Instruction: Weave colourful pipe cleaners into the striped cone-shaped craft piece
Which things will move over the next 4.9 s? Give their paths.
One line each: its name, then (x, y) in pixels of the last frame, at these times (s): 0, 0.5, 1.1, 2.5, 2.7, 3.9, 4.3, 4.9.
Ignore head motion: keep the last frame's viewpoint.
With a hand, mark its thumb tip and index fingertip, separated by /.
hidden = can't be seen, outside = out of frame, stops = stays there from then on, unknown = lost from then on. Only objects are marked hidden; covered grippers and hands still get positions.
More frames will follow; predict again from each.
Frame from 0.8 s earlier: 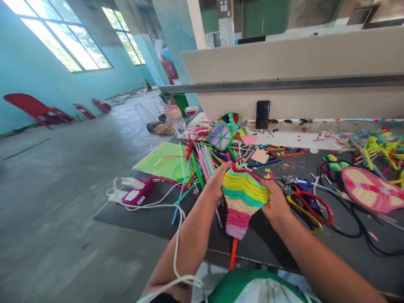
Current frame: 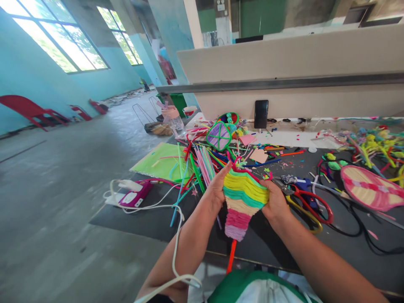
striped cone-shaped pipe cleaner craft: (242, 200) (242, 197) (243, 196) (258, 212) (259, 211) (247, 202) (244, 196) (256, 204)
left hand: (232, 164)/(243, 170) (230, 166)/(237, 166) (231, 167)/(237, 167) (254, 185)/(253, 181) (253, 180)/(252, 180) (240, 170)/(236, 170) (232, 167)/(219, 147) (256, 182)/(264, 179)
right hand: (259, 183)/(259, 181) (266, 176)/(262, 175) unknown

